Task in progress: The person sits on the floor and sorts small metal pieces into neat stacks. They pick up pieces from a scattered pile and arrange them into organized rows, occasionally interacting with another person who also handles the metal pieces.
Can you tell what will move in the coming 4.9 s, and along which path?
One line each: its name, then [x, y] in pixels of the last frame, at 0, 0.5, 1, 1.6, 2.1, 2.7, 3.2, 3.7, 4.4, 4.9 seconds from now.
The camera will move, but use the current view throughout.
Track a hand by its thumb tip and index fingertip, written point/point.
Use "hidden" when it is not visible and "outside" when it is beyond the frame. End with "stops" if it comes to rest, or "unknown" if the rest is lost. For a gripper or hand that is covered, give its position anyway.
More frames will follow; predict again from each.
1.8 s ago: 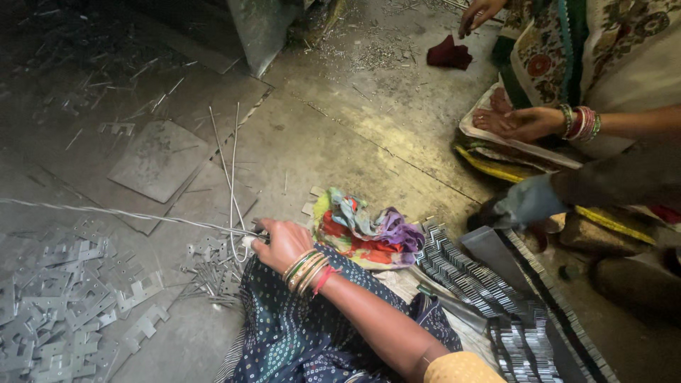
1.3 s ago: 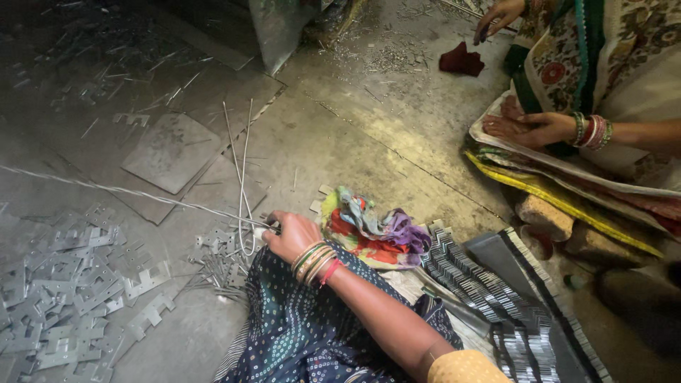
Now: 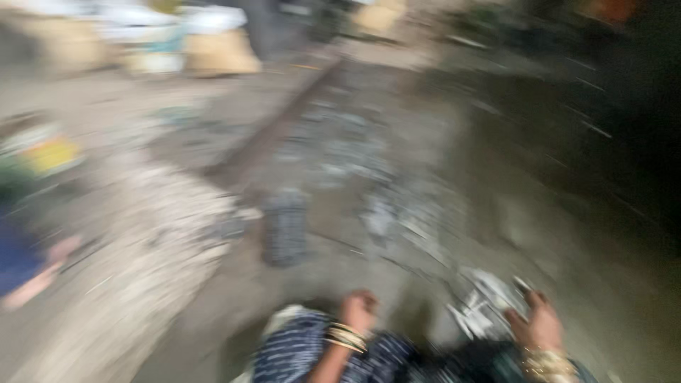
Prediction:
small handful of metal pieces: [367, 303] [391, 304] [633, 324] outside outside outside outside outside outside outside
left hand: [377, 294]/[376, 298] [416, 301]/[410, 301] [655, 342]/[652, 330] outside outside outside outside outside outside outside
right hand: [505, 306]/[527, 284] outside outside outside outside outside outside outside outside outside

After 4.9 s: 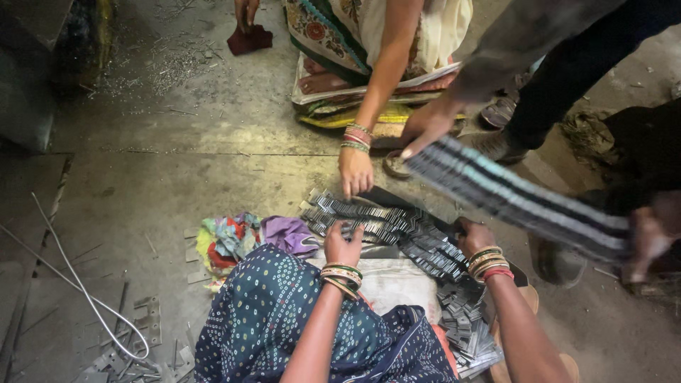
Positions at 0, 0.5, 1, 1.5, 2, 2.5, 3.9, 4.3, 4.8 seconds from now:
small handful of metal pieces: [348, 231] [346, 231] [346, 234] [349, 236] [351, 235] [332, 230] [321, 227] stops
long flat metal tray: [442, 226] [437, 218] [444, 216] [443, 212] [451, 218] stops
left hand: [362, 224]/[349, 221] [360, 225]/[342, 221] [360, 227]/[346, 223] [364, 228]/[345, 224] [365, 228]/[348, 221] [345, 221]/[326, 217] [336, 217]/[313, 215] stops
right hand: [460, 234]/[454, 223] [460, 220]/[449, 207] [453, 209]/[439, 190] [475, 227]/[474, 202] [483, 277]/[497, 267] [429, 250]/[442, 224] [405, 212]/[435, 203] stops

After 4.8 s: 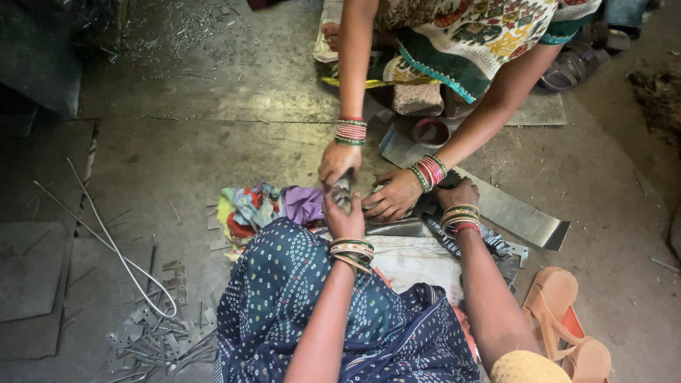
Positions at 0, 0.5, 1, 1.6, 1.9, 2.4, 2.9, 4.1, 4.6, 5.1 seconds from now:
dark bundle of metal laminations: [449, 184] [445, 183] [445, 182] [440, 185] [442, 179] [433, 172] [438, 170] [427, 161] [421, 152] [413, 149]
left hand: [357, 191]/[334, 188] [366, 190]/[340, 184] [337, 217]/[329, 213] [349, 202]/[338, 189] [352, 204]/[342, 191] [352, 204]/[341, 188] [352, 206]/[341, 189] [359, 207]/[344, 189] stops
right hand: [430, 186]/[466, 177] [425, 185]/[466, 177] [424, 181]/[464, 175] [435, 174]/[461, 168] [435, 166]/[460, 164] [419, 173]/[458, 149] [439, 150]/[463, 149] [434, 138]/[454, 138] [418, 144]/[465, 142] [406, 142]/[458, 133]

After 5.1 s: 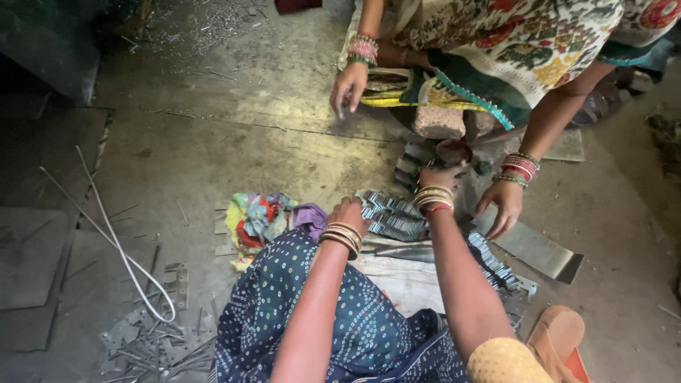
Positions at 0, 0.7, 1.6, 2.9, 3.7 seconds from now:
dark bundle of metal laminations: [428, 170] [431, 179] [434, 183] [434, 183] hidden
right hand: [421, 162]/[473, 158] [428, 149]/[446, 142] [405, 257]/[413, 244] [392, 269]/[399, 256] [400, 214]/[432, 217]

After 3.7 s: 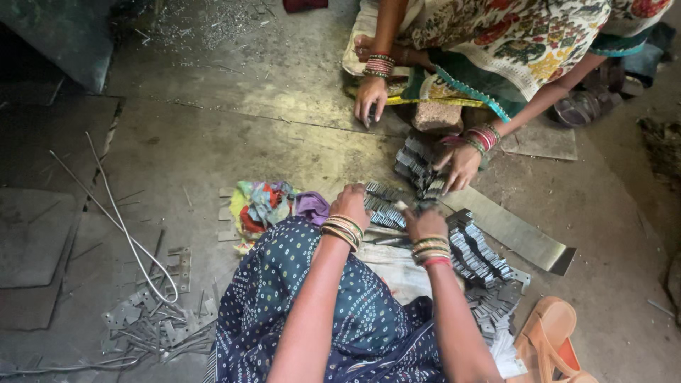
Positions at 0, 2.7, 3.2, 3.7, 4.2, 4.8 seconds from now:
small handful of metal pieces: hidden hidden [347, 286] [351, 262] stops

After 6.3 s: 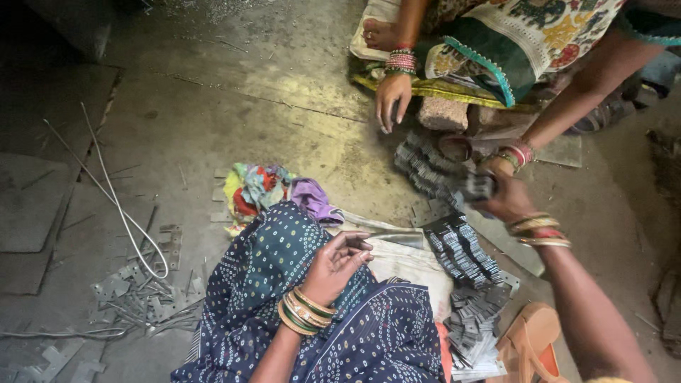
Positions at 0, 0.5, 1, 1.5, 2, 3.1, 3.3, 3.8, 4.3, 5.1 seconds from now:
small handful of metal pieces: [351, 250] [350, 254] [360, 254] [360, 256] [359, 257] [359, 263] [358, 263] [360, 263] [359, 259] [362, 265]
short stack of metal laminations: [478, 186] [496, 225] [467, 199] hidden hidden hidden hidden hidden hidden hidden
left hand: [364, 256]/[367, 237] [367, 258]/[370, 240] [374, 257]/[374, 242] [375, 260]/[374, 245] [375, 259]/[375, 243] [375, 263]/[376, 248] [374, 263]/[375, 248] [375, 264]/[377, 249] [375, 260]/[375, 245] [378, 266]/[378, 250]
right hand: [468, 205]/[478, 181] [507, 231]/[493, 215] [479, 198]/[469, 183] [453, 213]/[435, 198] [440, 217]/[419, 204] [439, 216]/[415, 206] [445, 219]/[422, 206] [443, 220]/[428, 210] [452, 231]/[441, 220] [510, 231]/[495, 227]

